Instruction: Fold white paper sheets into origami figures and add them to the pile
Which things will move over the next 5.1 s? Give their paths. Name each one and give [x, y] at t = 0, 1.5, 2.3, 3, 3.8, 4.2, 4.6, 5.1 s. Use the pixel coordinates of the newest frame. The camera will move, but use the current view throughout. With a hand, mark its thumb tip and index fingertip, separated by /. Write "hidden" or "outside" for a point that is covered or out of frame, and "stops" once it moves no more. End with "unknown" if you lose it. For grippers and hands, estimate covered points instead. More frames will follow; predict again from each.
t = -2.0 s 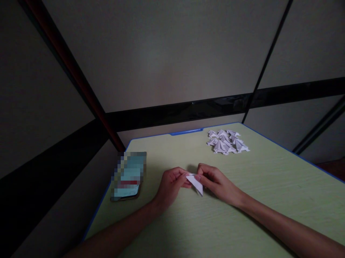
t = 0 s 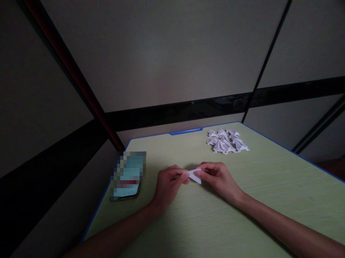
white origami paper sheet: [195, 176] [190, 178] [188, 184] [188, 182] [195, 182] [196, 180] [196, 176] [192, 172]
left hand: [191, 174]/[192, 176] [191, 176]/[189, 187] [188, 173]/[184, 189] [186, 170]/[187, 186] [192, 176]/[188, 188] [189, 174]/[192, 184] [193, 183]/[190, 180] [188, 178]/[189, 166]
right hand: [194, 175]/[195, 176] [193, 176]/[206, 186] [196, 178]/[205, 189] [196, 183]/[191, 179] [200, 169]/[197, 171] [198, 173]/[199, 172] [200, 166]/[202, 165] [200, 176]/[196, 164]

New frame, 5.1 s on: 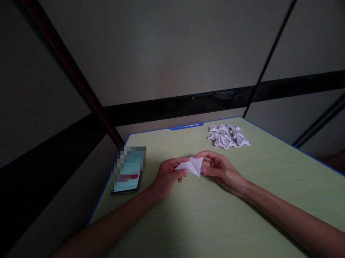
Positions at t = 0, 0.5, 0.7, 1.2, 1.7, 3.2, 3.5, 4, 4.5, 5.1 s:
white origami paper sheet: [192, 166] [194, 169] [196, 173] [195, 166] [194, 165] [201, 163] [201, 168] [198, 163] [189, 172] [197, 195]
left hand: [189, 172]/[189, 160] [192, 175]/[194, 164] [196, 178]/[195, 165] [190, 172]/[188, 159] [187, 165]/[182, 158] [198, 188]/[197, 167] [198, 188]/[196, 168] [189, 172]/[182, 161] [174, 157]/[166, 148] [191, 172]/[174, 149]
right hand: [201, 170]/[197, 158] [199, 170]/[196, 161] [198, 166]/[201, 166] [200, 162]/[209, 167] [196, 170]/[203, 169] [208, 154]/[212, 157] [209, 153]/[213, 156] [212, 149]/[216, 151] [200, 181]/[198, 169] [192, 179]/[195, 187]

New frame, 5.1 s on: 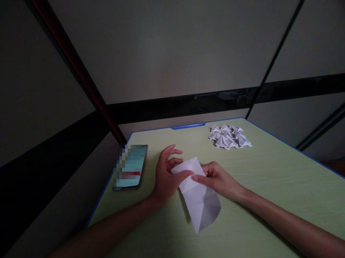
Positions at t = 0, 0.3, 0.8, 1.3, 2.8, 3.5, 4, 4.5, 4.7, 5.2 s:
white origami paper sheet: [197, 193] [195, 175] [196, 184] [197, 183] [199, 152] [197, 175] [201, 178] [199, 180] stops
left hand: [192, 171]/[176, 147] [190, 166]/[185, 166] [191, 171]/[196, 165] [194, 171]/[195, 173] [191, 174]/[196, 161] [191, 168]/[187, 169] [190, 168]/[197, 167] [194, 171]/[190, 167] [194, 170]/[193, 171] [193, 170]/[191, 176]

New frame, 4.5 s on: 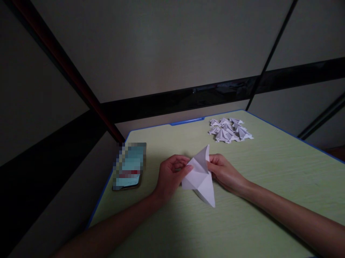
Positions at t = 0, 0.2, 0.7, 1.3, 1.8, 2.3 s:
white origami paper sheet: [199, 176] [200, 177] [198, 178] [200, 184] stops
left hand: [194, 167]/[190, 163] [193, 166]/[192, 167] [192, 166]/[191, 172] [197, 168]/[194, 174] [197, 170]/[200, 164] [193, 169]/[196, 162]
right hand: [199, 162]/[198, 173] [200, 162]/[197, 173] [197, 166]/[196, 176] [192, 172]/[200, 176] [196, 165]/[198, 161] [204, 167]/[193, 165]

